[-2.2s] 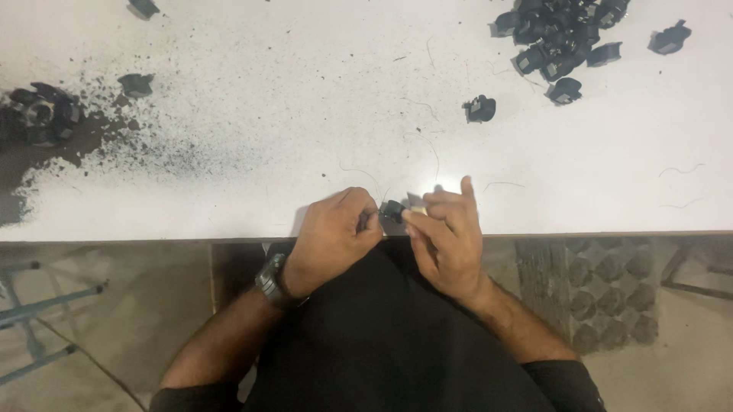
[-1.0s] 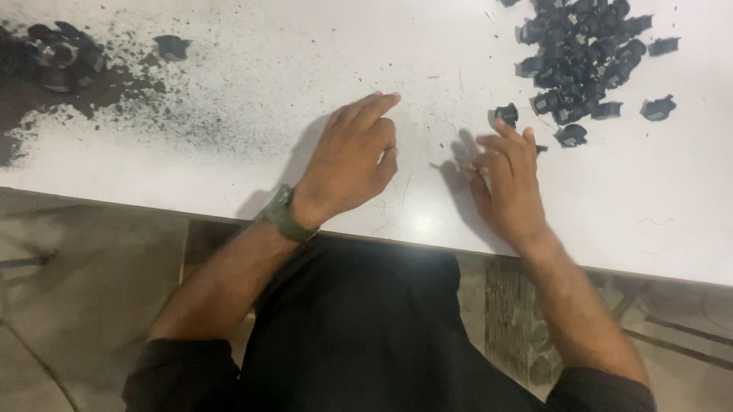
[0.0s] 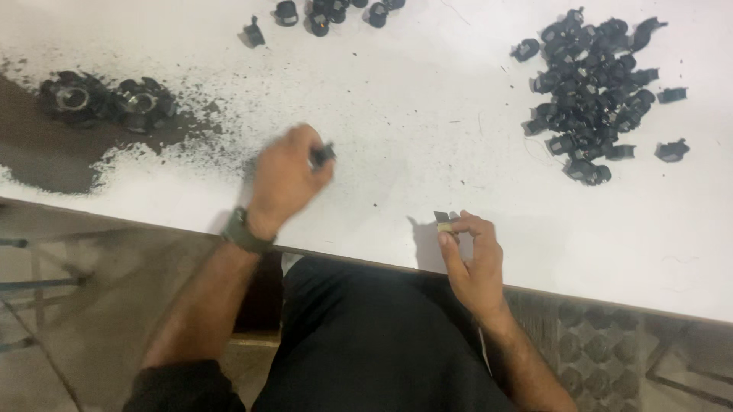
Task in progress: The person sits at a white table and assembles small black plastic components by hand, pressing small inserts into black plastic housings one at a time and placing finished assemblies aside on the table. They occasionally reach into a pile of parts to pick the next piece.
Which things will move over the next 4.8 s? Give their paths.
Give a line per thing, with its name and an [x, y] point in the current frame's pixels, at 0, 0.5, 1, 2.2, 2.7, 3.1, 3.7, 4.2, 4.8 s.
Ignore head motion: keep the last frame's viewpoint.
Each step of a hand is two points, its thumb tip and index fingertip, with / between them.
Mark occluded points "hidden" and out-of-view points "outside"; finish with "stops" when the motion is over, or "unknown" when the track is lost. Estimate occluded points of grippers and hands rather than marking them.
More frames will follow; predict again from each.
small blade tool with yellowish grip: [444, 224] [450, 216] [443, 217] [434, 274] [436, 260] [438, 249] [441, 234] stops
small black plastic bobbin: [322, 153] [436, 240] [431, 238] [429, 241] [423, 242] [426, 238] [428, 244] stops
left hand: [333, 158]/[320, 151] [419, 265]/[426, 240] [415, 249]/[421, 233] [415, 253]/[417, 244] [410, 250]/[413, 243] [406, 246]/[406, 237] [418, 242]/[416, 237] [402, 247]/[404, 245] [410, 255]/[413, 245]
right hand: [443, 233]/[451, 223] [427, 262]/[441, 222] [421, 259]/[434, 224] [424, 268]/[432, 261] [423, 270]/[427, 266] [427, 259]/[429, 260] [422, 261]/[432, 237] [417, 266]/[429, 240] [415, 268]/[428, 243]

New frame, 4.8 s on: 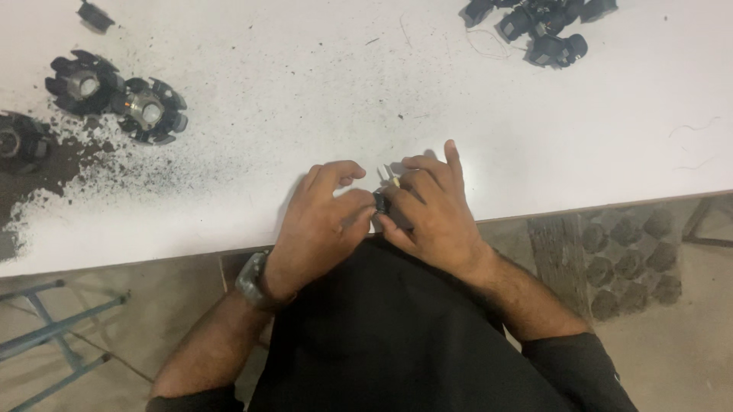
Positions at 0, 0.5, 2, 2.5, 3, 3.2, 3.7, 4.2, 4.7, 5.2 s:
small blade tool with yellowish grip: [392, 179] [400, 220] [426, 166] [403, 188] [388, 177] [407, 199] [401, 214] [397, 210] [399, 212] [411, 198]
round black stator with metal hub: [150, 111] [150, 111] [336, 197] [365, 203] stops
left hand: [366, 212]/[365, 201] [369, 206]/[359, 207] [337, 221]/[343, 157] [381, 213]/[367, 200] [361, 229]/[359, 202] [373, 203]/[367, 182] [367, 201]/[366, 190] [372, 198]/[366, 193] [366, 199]/[364, 198] [361, 205]/[346, 189]
right hand: [380, 222]/[384, 192] [397, 223]/[400, 212] [430, 176]/[433, 162] [396, 191]/[403, 176] [390, 187]/[394, 172] [399, 199]/[404, 185] [393, 210]/[392, 198] [389, 208]/[390, 195] [391, 209]/[390, 200] [403, 199]/[408, 193]

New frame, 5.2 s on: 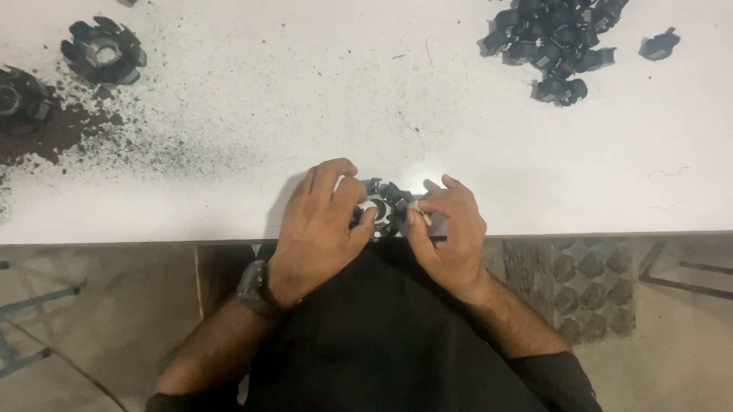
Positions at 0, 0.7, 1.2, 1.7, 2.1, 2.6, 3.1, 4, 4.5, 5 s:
small blade tool with yellowish grip: [420, 211] [407, 208] [402, 220] [398, 227] [416, 209] [514, 151] [519, 153] [387, 215] stops
round black stator with metal hub: [377, 209] [371, 209] [373, 212] [373, 214] [391, 208] [497, 157] [504, 157] stops
round black stator with metal hub: [104, 53] [104, 53] [104, 53] [104, 53] [104, 53] [110, 41] [321, 184] [355, 208] stops
left hand: [369, 213]/[358, 195] [364, 204]/[367, 191] [364, 202]/[364, 188] [364, 216]/[361, 201] [354, 212]/[353, 199] [140, 52]/[37, 36] [298, 215]/[321, 144] [352, 212]/[347, 202] [359, 205]/[354, 197] [352, 206]/[346, 202]
right hand: [412, 211]/[419, 205] [398, 206]/[404, 198] [391, 219]/[395, 209] [386, 221]/[389, 212] [409, 204]/[411, 195] [506, 153]/[517, 150] [514, 153]/[524, 149] [379, 215]/[381, 202] stops

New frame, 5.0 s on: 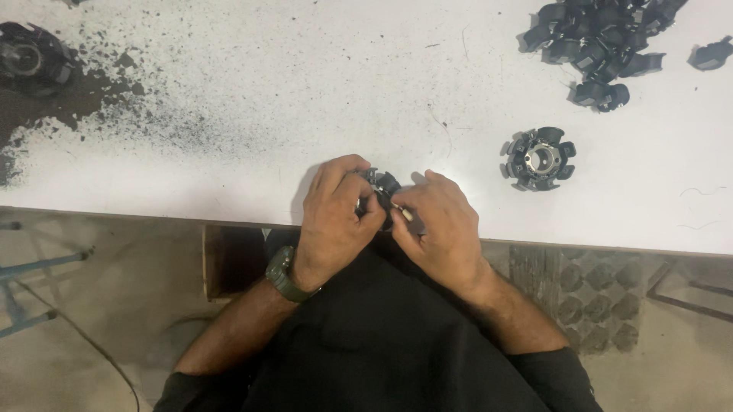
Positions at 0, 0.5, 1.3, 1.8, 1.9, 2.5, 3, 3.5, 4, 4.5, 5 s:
small blade tool with yellowish grip: [404, 213] [421, 205] [409, 197] [405, 214] [405, 214] [407, 215] [409, 219] [404, 219] [493, 171] [537, 154] [461, 199]
round black stator with metal hub: [373, 200] [371, 200] [370, 196] [378, 204] [378, 205] [379, 204] [384, 204] [384, 204] [469, 170] [514, 150] [529, 146]
round black stator with metal hub: [29, 59] [29, 59] [29, 59] [29, 59] [29, 59] [29, 59] [29, 59] [29, 59] [35, 49] [334, 164] [387, 194]
left hand: [370, 198]/[365, 194] [345, 182]/[330, 175] [359, 187]/[360, 178] [368, 192]/[367, 178] [368, 192]/[367, 179] [363, 202]/[364, 188] [366, 202]/[364, 193] [363, 203]/[365, 194] [68, 36]/outside [354, 198]/[343, 119] [405, 212]/[384, 190]
right hand: [394, 211]/[399, 197] [409, 200]/[416, 192] [398, 196]/[405, 187] [395, 211]/[399, 200] [393, 210]/[398, 199] [396, 211]/[399, 202] [397, 212]/[403, 203] [394, 209]/[394, 203] [484, 169]/[493, 163] [528, 152]/[540, 145] [458, 202]/[472, 195]

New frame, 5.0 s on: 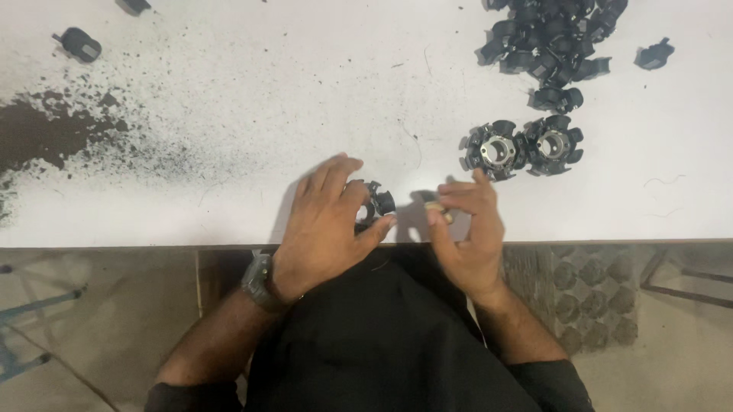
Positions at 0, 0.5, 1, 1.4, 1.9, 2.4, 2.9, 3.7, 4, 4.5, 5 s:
small blade tool with yellowish grip: [436, 206] [397, 206] [395, 219] [393, 217] [393, 221] [395, 217] [394, 211] [395, 221] [392, 219] [395, 229] [395, 227]
left hand: [385, 223]/[363, 203] [359, 232]/[354, 207] [362, 207]/[359, 198] [370, 208]/[364, 201] [363, 208]/[358, 204] [357, 202]/[343, 194] [351, 199]/[348, 183] [355, 203]/[355, 188] [351, 211]/[353, 196] [359, 203]/[356, 195] [356, 217]/[356, 199]
right hand: [434, 209]/[446, 201] [392, 209]/[394, 197] [388, 219]/[389, 205] [386, 217]/[388, 202] [385, 219]/[387, 208] [389, 214]/[389, 204] [386, 209]/[389, 199] [384, 218]/[387, 209] [381, 217]/[383, 206] [385, 223]/[388, 214] [383, 222]/[388, 213]

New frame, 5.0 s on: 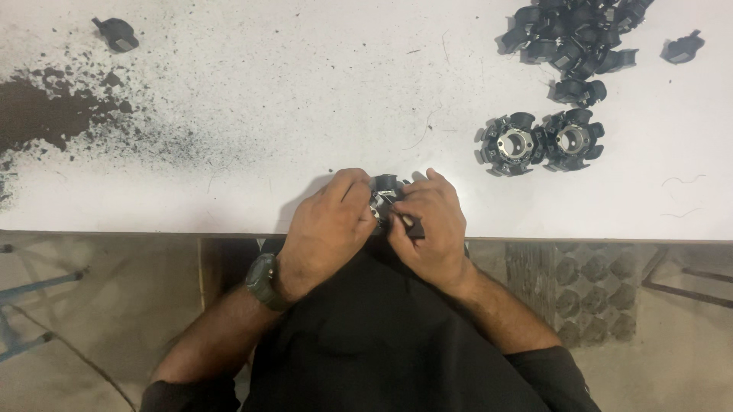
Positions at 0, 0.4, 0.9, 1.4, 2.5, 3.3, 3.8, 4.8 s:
small blade tool with yellowish grip: [405, 220] [403, 217] [404, 210] [521, 186] [695, 262] [544, 194] [532, 188] [503, 175]
round black stator with metal hub: [381, 205] [382, 204] [383, 200] [465, 173] outside hidden hidden hidden
handful of small black plastic bobbins: hidden hidden hidden hidden hidden outside outside [388, 120]
left hand: [365, 208]/[366, 189] [365, 206]/[366, 191] [360, 196]/[360, 188] [408, 199]/[402, 114] [712, 179]/outside outside outside [403, 125]/[409, 78]
right hand: [393, 213]/[399, 205] [389, 212]/[395, 203] [396, 206]/[397, 198] [518, 193]/[537, 188] [683, 269]/[707, 273] [541, 191]/[546, 193] [493, 187]/[493, 182] [503, 182]/[511, 179]

